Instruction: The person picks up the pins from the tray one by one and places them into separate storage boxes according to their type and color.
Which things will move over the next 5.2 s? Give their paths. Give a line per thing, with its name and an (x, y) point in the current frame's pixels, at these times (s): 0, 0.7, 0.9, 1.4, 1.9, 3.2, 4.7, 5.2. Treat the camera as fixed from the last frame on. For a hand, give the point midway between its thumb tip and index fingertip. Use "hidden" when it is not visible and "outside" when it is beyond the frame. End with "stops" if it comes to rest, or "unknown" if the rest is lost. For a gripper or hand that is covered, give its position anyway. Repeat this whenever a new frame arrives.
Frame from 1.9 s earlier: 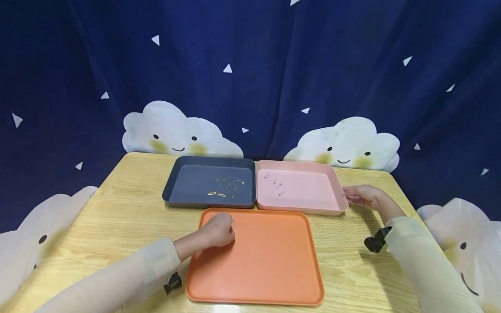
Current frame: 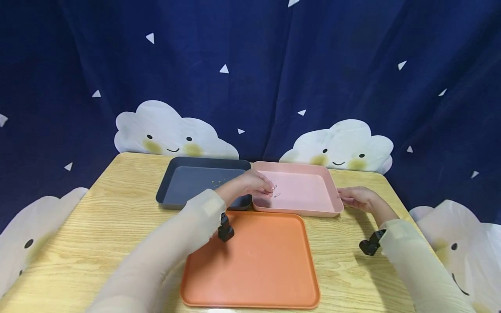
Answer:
silver safety pin: hidden hidden hidden hidden hidden hidden (246, 231) (256, 209)
left hand: (275, 190) (272, 178) (269, 179) (268, 180) (275, 187) (235, 224) (250, 228) (259, 206)

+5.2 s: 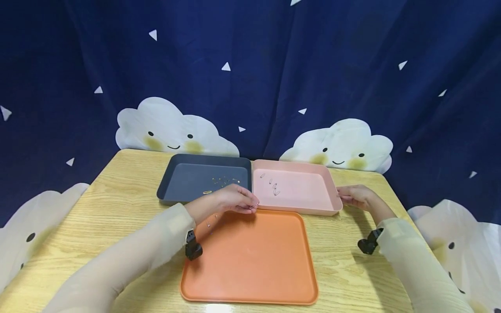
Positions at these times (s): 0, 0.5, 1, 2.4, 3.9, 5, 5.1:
silver safety pin: (257, 206) (270, 187) (281, 185) (285, 193) stops
silver safety pin: hidden hidden hidden hidden (223, 224) (231, 228) (233, 227)
left hand: (259, 204) (273, 185) (282, 184) (262, 210) (218, 231) (234, 227) (236, 225)

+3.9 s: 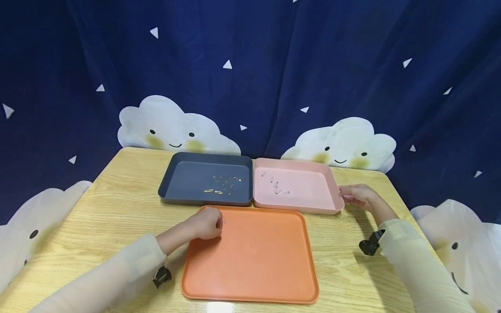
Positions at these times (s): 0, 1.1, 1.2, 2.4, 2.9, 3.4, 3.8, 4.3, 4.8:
silver safety pin: (224, 223) (232, 227) (234, 225) (267, 191) (274, 178) (274, 181) hidden hidden hidden
left hand: (219, 230) (235, 225) (237, 224) (270, 192) (278, 177) (275, 182) (273, 179) (267, 193) (235, 223)

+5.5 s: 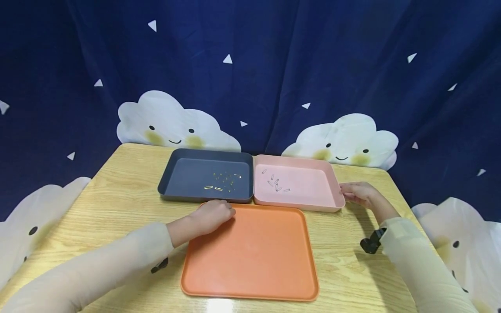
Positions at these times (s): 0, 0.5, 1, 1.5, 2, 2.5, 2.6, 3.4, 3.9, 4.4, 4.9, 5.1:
silver safety pin: hidden (235, 222) (239, 225) (247, 210) (257, 197) (265, 182) (266, 180) stops
left hand: (230, 217) (236, 222) (242, 222) (249, 210) (260, 198) (268, 183) (270, 180) (267, 174) (272, 174) (253, 196) (217, 222) (209, 220)

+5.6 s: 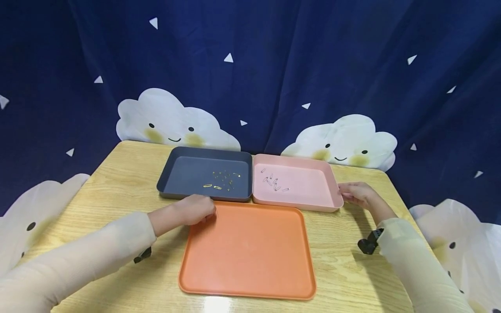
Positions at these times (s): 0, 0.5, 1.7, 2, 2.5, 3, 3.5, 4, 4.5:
silver safety pin: hidden (215, 219) (238, 212) (246, 205) (258, 186) (265, 175) (271, 171) (276, 174) hidden
left hand: (205, 216) (218, 222) (242, 208) (249, 200) (261, 186) (269, 175) (274, 171) (280, 171) (282, 170)

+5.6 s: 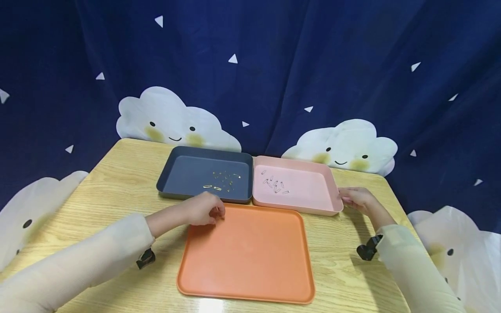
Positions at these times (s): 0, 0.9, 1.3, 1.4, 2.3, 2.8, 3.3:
silver safety pin: hidden hidden (231, 224) (232, 224) (245, 223) (260, 208) (269, 191)
left hand: (221, 219) (221, 219) (230, 229) (232, 230) (246, 221) (262, 206) (271, 191)

